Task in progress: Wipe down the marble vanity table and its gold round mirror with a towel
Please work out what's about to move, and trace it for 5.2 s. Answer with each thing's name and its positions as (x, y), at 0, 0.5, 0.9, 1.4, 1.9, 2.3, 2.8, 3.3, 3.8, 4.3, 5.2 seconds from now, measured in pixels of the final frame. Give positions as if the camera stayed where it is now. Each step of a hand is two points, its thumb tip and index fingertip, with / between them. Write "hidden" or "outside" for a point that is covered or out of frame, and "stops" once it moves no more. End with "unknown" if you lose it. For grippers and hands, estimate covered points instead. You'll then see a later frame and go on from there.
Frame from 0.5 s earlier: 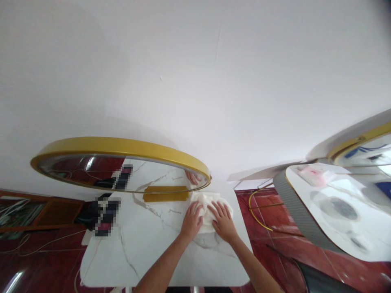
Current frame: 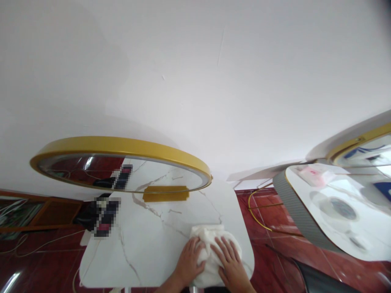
white folded towel: (212, 253) (207, 199) (209, 230) (212, 239) (208, 200) (213, 249) (209, 216) (209, 211) (225, 260) (227, 228) (232, 246)
left hand: (203, 264)/(205, 245) (200, 201)/(203, 192) (201, 239)/(204, 226) (203, 249)/(206, 233) (199, 205)/(203, 194) (203, 261)/(206, 244) (201, 224)/(205, 211) (200, 218)/(203, 206) (217, 279)/(218, 257) (219, 236)/(222, 222) (220, 257)/(225, 242)
right hand: (224, 267)/(213, 246) (215, 205)/(206, 192) (221, 242)/(210, 224) (224, 250)/(213, 233) (215, 206)/(207, 192) (224, 262)/(214, 242) (219, 225)/(210, 210) (218, 218)/(209, 203) (237, 279)/(227, 259) (236, 238)/(229, 221) (240, 263)/(234, 243)

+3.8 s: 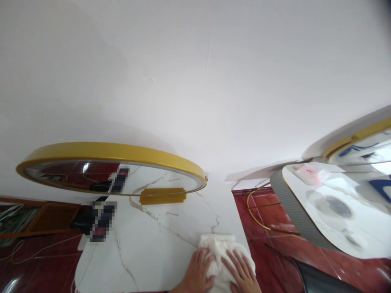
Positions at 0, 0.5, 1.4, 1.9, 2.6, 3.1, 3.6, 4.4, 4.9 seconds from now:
white folded towel: (222, 262) (224, 230) (229, 248) (223, 213) (229, 237) (228, 229) (222, 196) (228, 228) (222, 203)
left hand: (214, 282)/(215, 260) (216, 238)/(218, 224) (217, 259)/(222, 243) (215, 220)/(218, 207) (218, 242)/(222, 226) (219, 238)/(223, 223) (215, 201)/(219, 189) (219, 236)/(223, 221) (214, 209)/(218, 195)
right hand: (234, 281)/(224, 261) (233, 240)/(226, 223) (237, 265)/(231, 245) (232, 223)/(225, 207) (234, 243)/(230, 226) (234, 241)/(230, 224) (227, 202)/(224, 189) (235, 237)/(231, 221) (228, 210)/(224, 195)

